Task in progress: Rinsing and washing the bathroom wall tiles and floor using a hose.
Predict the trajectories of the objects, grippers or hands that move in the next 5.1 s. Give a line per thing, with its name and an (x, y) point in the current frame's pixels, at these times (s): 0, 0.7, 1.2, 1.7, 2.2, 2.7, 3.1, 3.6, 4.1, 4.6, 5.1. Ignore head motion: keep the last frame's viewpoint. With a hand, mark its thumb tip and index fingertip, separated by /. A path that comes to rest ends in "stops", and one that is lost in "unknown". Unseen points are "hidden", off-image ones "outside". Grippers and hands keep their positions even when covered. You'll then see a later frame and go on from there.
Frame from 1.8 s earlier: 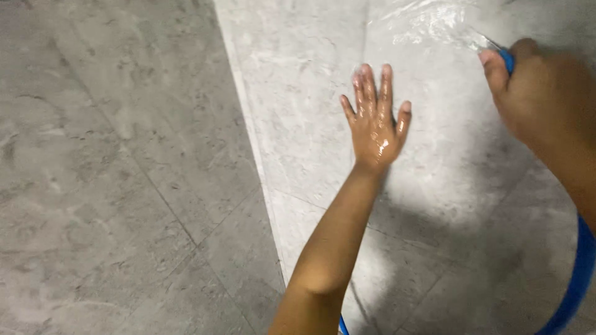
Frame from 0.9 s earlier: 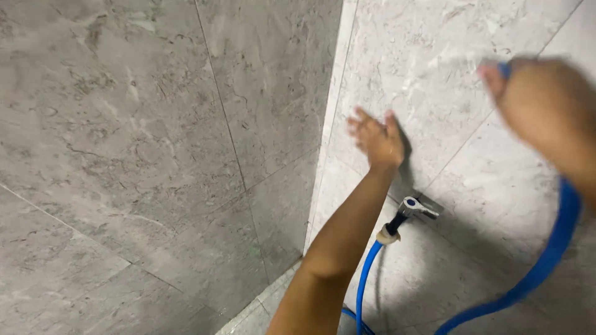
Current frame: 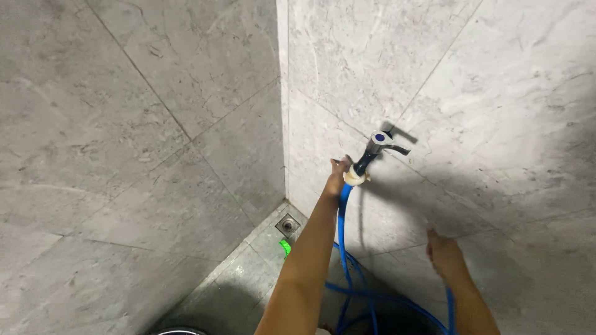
blue water hose: (391, 299) (366, 291) (370, 287) (356, 304) (369, 308) (400, 319) outside outside outside (444, 334) (319, 311)
left hand: (350, 163)/(347, 153) (353, 221)/(353, 222) (349, 232)/(347, 236) (350, 236)/(348, 240) (349, 239)/(347, 241) (372, 276)/(360, 257) (409, 273)/(401, 259) (446, 234)/(441, 229) (448, 229)/(450, 232) (455, 202)/(452, 188) (256, 169)/(253, 148)
right hand: (428, 227)/(428, 255) (396, 245)/(391, 268) (386, 253)/(385, 282) (378, 248)/(377, 275) (416, 263)/(404, 288) (476, 307)/(452, 318) outside (475, 299)/(463, 281) (542, 321)/(512, 314) (441, 232)/(423, 252) (283, 187)/(280, 214)

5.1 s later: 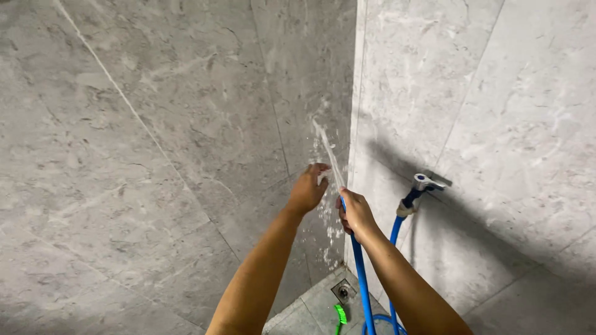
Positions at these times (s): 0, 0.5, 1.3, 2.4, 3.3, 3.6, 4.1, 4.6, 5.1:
blue water hose: (363, 284) (331, 265) (298, 227) (225, 219) (111, 310) (156, 313) (75, 291) (208, 219) (336, 160)
left hand: (327, 180)/(326, 167) (286, 185)/(290, 165) (191, 164)/(190, 137) (156, 165)/(148, 147) outside (2, 322)/outside outside (120, 159)/(73, 129) (272, 143)/(280, 115)
right hand: (343, 188)/(340, 207) (308, 170)/(306, 190) (225, 145)/(232, 151) (102, 130)/(121, 137) outside outside/(6, 292) outside (55, 87)/(89, 104) (284, 29)/(293, 49)

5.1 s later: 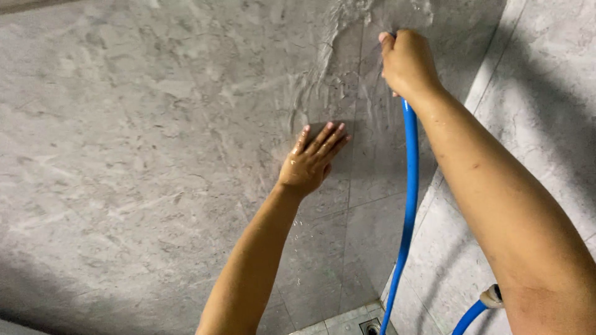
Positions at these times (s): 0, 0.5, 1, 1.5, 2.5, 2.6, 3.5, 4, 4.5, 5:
blue water hose: (411, 209) (433, 262) (404, 287) (316, 305) outside outside outside outside outside outside
left hand: (331, 165)/(348, 136) (364, 219)/(383, 205) (350, 225)/(368, 207) (261, 257)/(267, 239) (161, 301)/(171, 310) (159, 300)/(191, 297) (132, 304)/(153, 285) (186, 299)/(204, 297) (263, 263)/(290, 264) (251, 256)/(264, 258)
right hand: (380, 32)/(386, 59) (442, 143)/(445, 151) (384, 191)/(390, 193) (275, 238)/(281, 246) (173, 299)/(181, 304) (174, 297)/(184, 302) (174, 304)/(187, 312) (241, 323)/outside (339, 251)/(333, 269) (280, 259)/(284, 265)

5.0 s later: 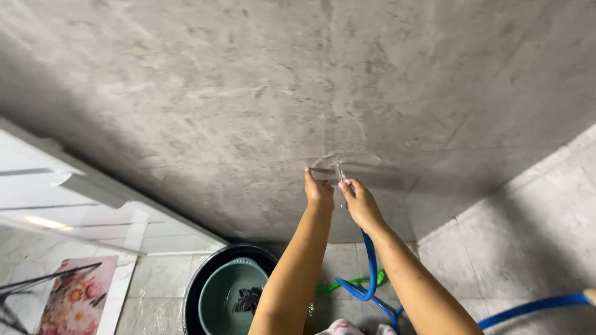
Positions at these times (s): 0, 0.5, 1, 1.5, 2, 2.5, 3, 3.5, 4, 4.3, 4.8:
blue water hose: (373, 274) (308, 256) (259, 224) (237, 226) (231, 198) (231, 208) (237, 214) (392, 206) (508, 231) (484, 237) (433, 293)
left hand: (306, 171)/(317, 176) (213, 146)/(187, 133) (122, 94)/(64, 77) (123, 92)/(47, 61) (60, 48)/outside (122, 124)/(92, 118) (107, 80)/(43, 64) (327, 81)/(325, 16) (481, 109)/(526, 67) (517, 61)/(579, 2) (437, 196)/(465, 174)
right hand: (341, 183)/(342, 189) (238, 168)/(241, 171) (153, 90)/(171, 91) (77, 64)/(120, 87) (22, 46)/(86, 66) (92, 116)/(130, 122) (87, 68)/(134, 88) outside/(404, 8) outside/(595, 67) outside (489, 194)/(481, 208)

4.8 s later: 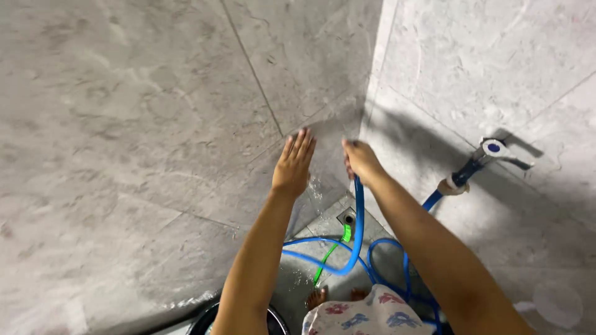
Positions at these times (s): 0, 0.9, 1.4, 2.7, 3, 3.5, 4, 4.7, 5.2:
blue water hose: (352, 261) (410, 290) (376, 275) outside outside outside outside outside outside
left hand: (306, 169)/(313, 136) (359, 228)/(364, 234) (448, 98)/(467, 97) unknown
right hand: (344, 140)/(346, 156) (361, 231)/(353, 246) (463, 89)/(441, 114) unknown

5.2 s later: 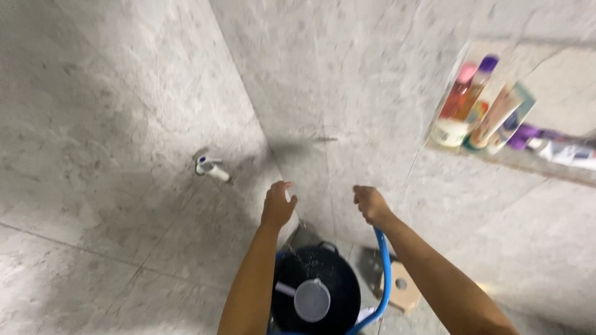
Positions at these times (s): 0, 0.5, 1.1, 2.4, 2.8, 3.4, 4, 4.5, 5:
blue water hose: (387, 279) (369, 202) (393, 181) outside outside outside (529, 301) (476, 286) (465, 267)
left hand: (295, 195)/(289, 182) (320, 109)/(308, 87) (290, 69)/(271, 35) outside outside outside (538, 227)/(578, 208) (431, 196)/(437, 171) (421, 180)/(388, 170)
right hand: (355, 186)/(356, 202) (312, 72)/(320, 88) outside/(370, 3) outside outside outside (593, 227)/(587, 242) (455, 189)/(457, 200) (501, 199)/(493, 212)

